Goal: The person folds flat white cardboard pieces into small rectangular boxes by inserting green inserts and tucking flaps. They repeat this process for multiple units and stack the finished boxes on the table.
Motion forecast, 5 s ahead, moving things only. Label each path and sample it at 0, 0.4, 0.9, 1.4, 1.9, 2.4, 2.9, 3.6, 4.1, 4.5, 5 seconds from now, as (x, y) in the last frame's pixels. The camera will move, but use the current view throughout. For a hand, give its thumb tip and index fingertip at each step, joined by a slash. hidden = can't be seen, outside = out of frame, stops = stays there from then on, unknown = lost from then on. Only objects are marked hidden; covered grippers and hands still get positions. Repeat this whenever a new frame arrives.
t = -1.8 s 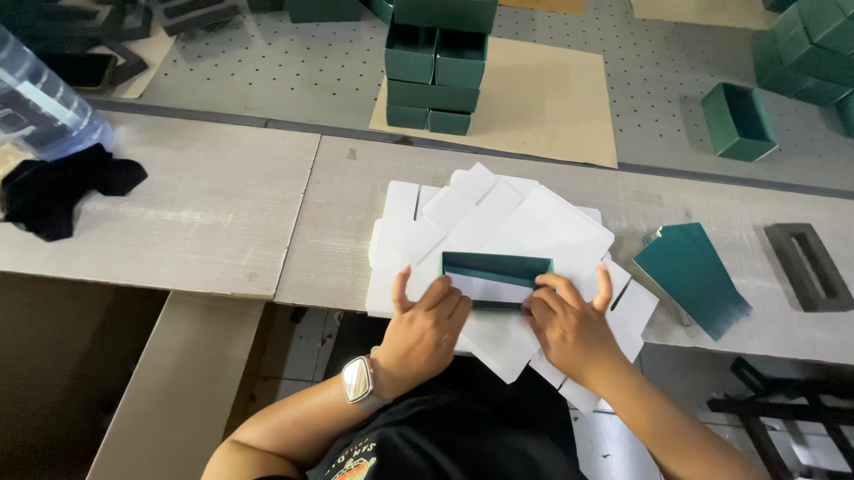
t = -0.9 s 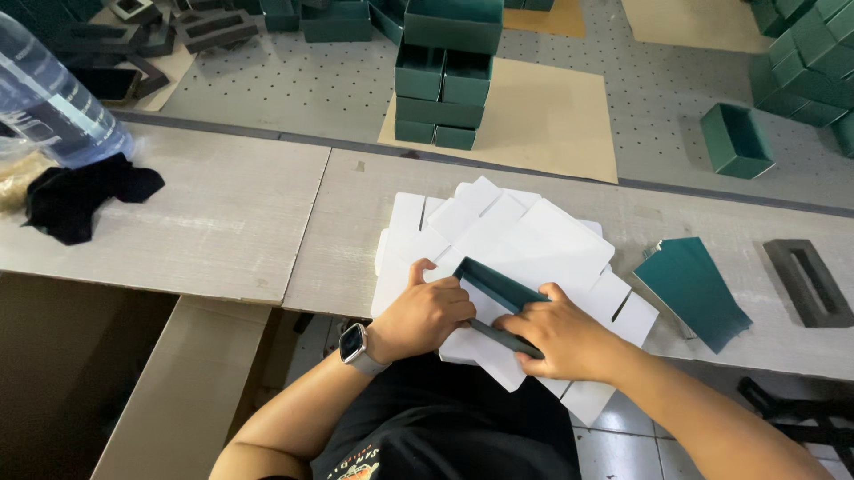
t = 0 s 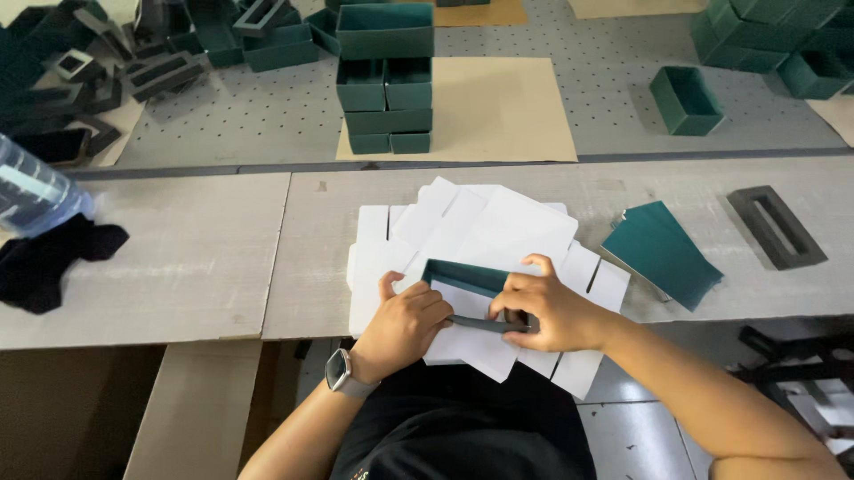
green rectangular cardboard box: (475, 295) (477, 287) (475, 293) (470, 290) (471, 288) (472, 289) (475, 290) (474, 290) (472, 287) (466, 283) (386, 50)
green insert card: (664, 253) (654, 242) (554, 256) (464, 286) (471, 287) (473, 289) (476, 289) (474, 291) (472, 287) (466, 286) hidden
left hand: (451, 320)/(443, 319) (451, 320)/(459, 310) (436, 331)/(415, 255) (434, 327)/(430, 281) (439, 319)/(429, 273) (428, 307)/(424, 276) (429, 315)/(412, 284) (438, 305)/(430, 282) (433, 308)/(419, 280) (363, 281)/(363, 272) (351, 285)/(353, 283)
right hand: (506, 336)/(498, 320) (642, 287)/(649, 261) (575, 273)/(569, 276) (499, 317)/(468, 301) (520, 307)/(512, 289) (527, 296)/(521, 270) (524, 308)/(522, 276) (504, 310)/(502, 280) (510, 304)/(507, 278) (504, 321)/(510, 300) (429, 84)/(441, 72)

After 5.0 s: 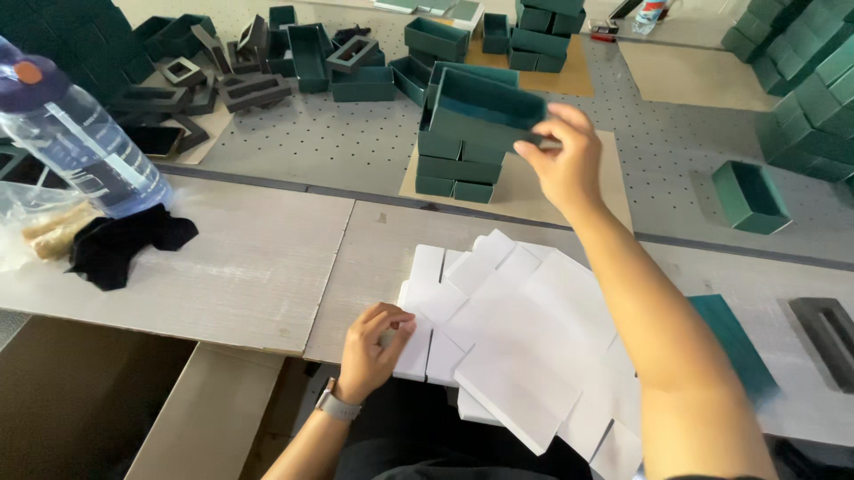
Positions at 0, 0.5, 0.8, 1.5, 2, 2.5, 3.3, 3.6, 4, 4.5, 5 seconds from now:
green rectangular cardboard box: (487, 112) (464, 112) stops
white and green box blank: (536, 344) (536, 344) (536, 344) (536, 344) (526, 340) (537, 311) (523, 329) (519, 332) (520, 323) (521, 319) (517, 326)
stack of flat white box blanks: (514, 333) (514, 333) (514, 333) (547, 338) (522, 341) (516, 357) (519, 342) (515, 341) (519, 347) stops
left hand: (411, 323)/(411, 321) (410, 322)/(411, 319) (424, 328)/(415, 294) (411, 325)/(404, 293) (436, 377)/(450, 362) (433, 316)/(445, 304) (413, 337)/(436, 331) (379, 348)/(432, 325) (426, 458)/(457, 365) (483, 346)/(460, 335) (499, 354)/(472, 362)
right hand: (518, 147)/(532, 138) (490, 132)/(498, 121) (499, 157)/(521, 122) (656, 424)/(638, 404) (635, 382)/(626, 391) (657, 358)/(668, 322) (643, 372)/(637, 362) (576, 462)/(589, 377) (594, 408)/(550, 366) (538, 362)/(556, 348) (546, 358)/(545, 368)

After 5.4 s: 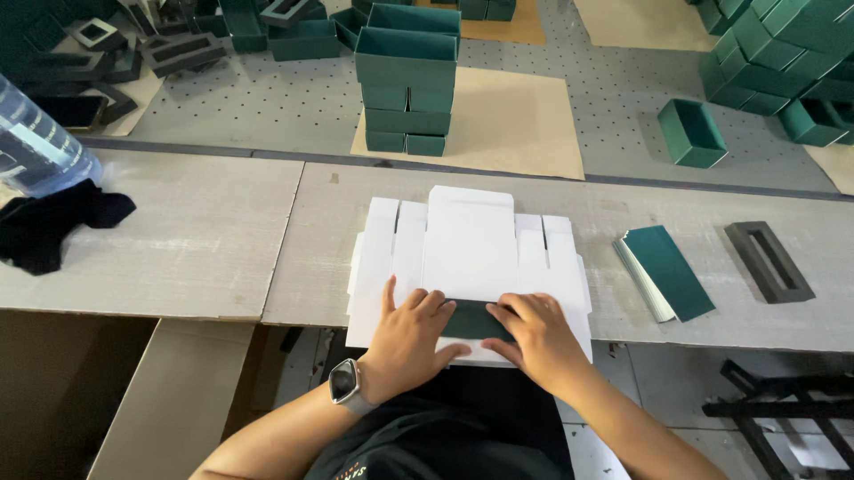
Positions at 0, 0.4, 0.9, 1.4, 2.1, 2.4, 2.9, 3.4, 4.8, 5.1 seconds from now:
white and green box blank: (470, 283) (471, 263) (474, 267) (485, 265) (481, 245) (478, 264) (483, 247) (476, 263) (483, 274) (485, 266)
left hand: (462, 346)/(450, 311) (457, 292)/(466, 240) (467, 305)/(479, 273) (404, 326)/(436, 275) (472, 298)/(466, 263) (455, 326)/(458, 315) (471, 301)/(476, 262) (419, 320)/(441, 316) (420, 322)/(432, 320) (361, 265)/(382, 274)
right hand: (485, 338)/(489, 315) (486, 286)/(484, 256) (588, 275)/(584, 236) (531, 331)/(540, 335) (502, 298)/(502, 291) (488, 331)/(496, 318) (492, 292)/(502, 254) (492, 335)/(472, 336) (590, 314)/(553, 275) (559, 277)/(549, 274)

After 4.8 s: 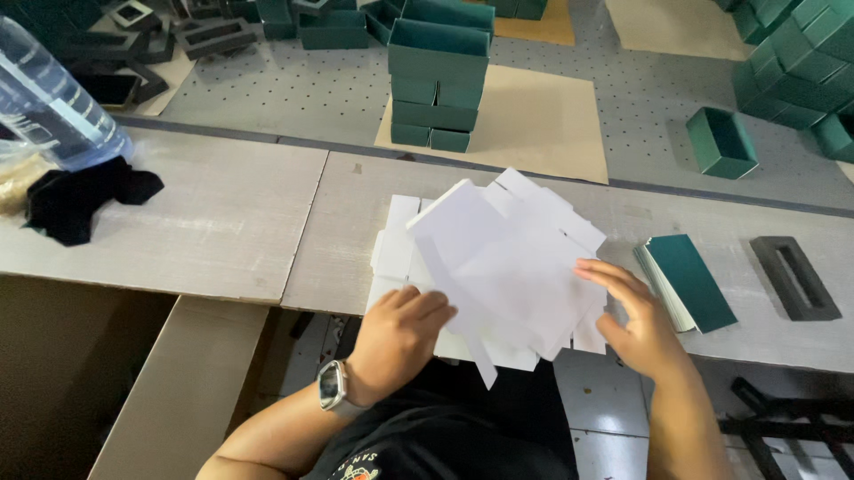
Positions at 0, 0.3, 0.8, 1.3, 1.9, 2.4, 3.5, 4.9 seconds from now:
white and green box blank: (504, 269) (509, 261) (487, 265) (490, 263) (487, 260) (487, 278) (502, 259) (495, 245)
left hand: (441, 312)/(453, 311) (390, 250)/(410, 261) (427, 325)/(443, 295) (461, 296)/(428, 249) (469, 291)/(433, 251) (454, 313)/(453, 291) (484, 281)/(492, 267) (475, 314)/(488, 274)
right hand: (612, 316)/(577, 275) (582, 277)/(573, 273) (538, 321)/(528, 310) (513, 291)/(544, 266) (503, 292)/(539, 250) (513, 319)/(511, 304) (666, 292)/(648, 237) (505, 309)/(512, 283)

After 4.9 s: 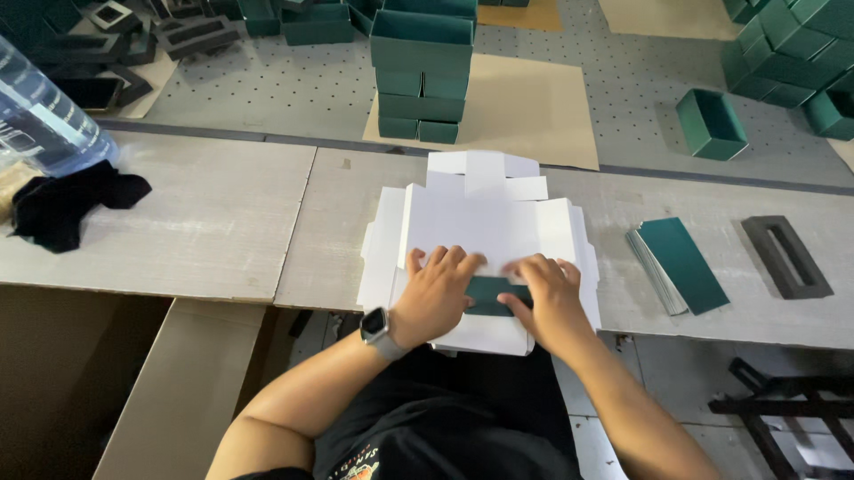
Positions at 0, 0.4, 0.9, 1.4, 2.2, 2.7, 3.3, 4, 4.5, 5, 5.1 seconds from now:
white and green box blank: (486, 237) (484, 232) (477, 220) (459, 241) (458, 248) (465, 247) (478, 279) stops
left hand: (468, 307)/(480, 267) (482, 288)/(469, 284) (472, 260)/(483, 261) (422, 351)/(434, 305) (434, 355)/(428, 312) (448, 352)/(429, 304) (397, 315)/(422, 303) (412, 308)/(413, 306) (438, 300)/(435, 300) (453, 305)/(455, 302) (443, 305)/(450, 303)
right hand: (497, 301)/(504, 274) (502, 285)/(511, 283) (523, 282)/(518, 265) (453, 302)/(445, 294) (439, 278)/(407, 291) (526, 184)/(529, 170) (569, 301)/(544, 297) (555, 340)/(546, 301) (520, 304)/(526, 303) (521, 315)/(515, 312) (523, 312)/(516, 313)

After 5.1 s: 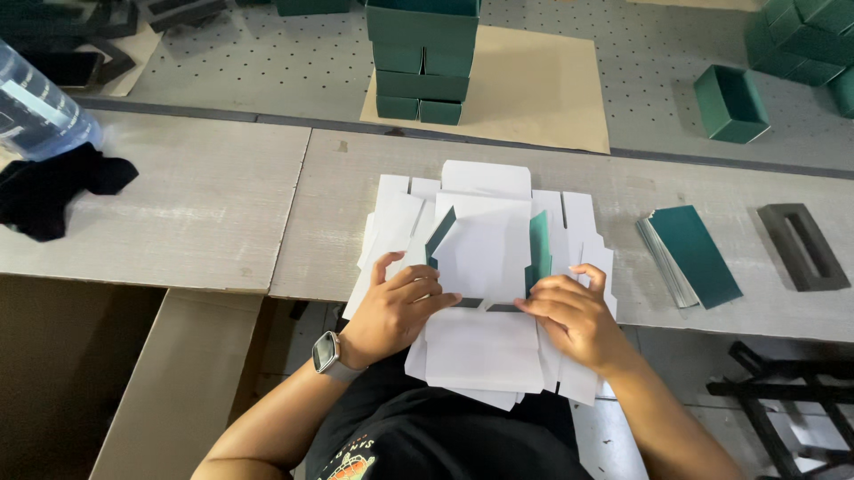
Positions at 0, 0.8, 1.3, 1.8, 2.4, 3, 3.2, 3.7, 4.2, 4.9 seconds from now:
white and green box blank: (483, 273) (483, 274) (484, 267) (486, 261) (484, 260) (481, 257) (481, 259) (496, 285) (509, 277) (514, 284)
left hand: (444, 303)/(451, 300) (417, 352)/(454, 298) (445, 310)/(455, 300) (451, 298)/(438, 306) (456, 297)/(455, 292) (449, 300)/(451, 302) (451, 296)/(450, 303) (441, 353)/(436, 326) (467, 307)/(462, 329) (462, 302)/(460, 329)
right hand: (527, 309)/(520, 310) (541, 354)/(519, 306) (535, 315)/(520, 307) (537, 305)/(537, 265) (532, 300)/(527, 297) (520, 300)/(523, 303) (515, 303)/(520, 302) (530, 352)/(552, 346) (500, 345)/(512, 337) (487, 361)/(499, 347)

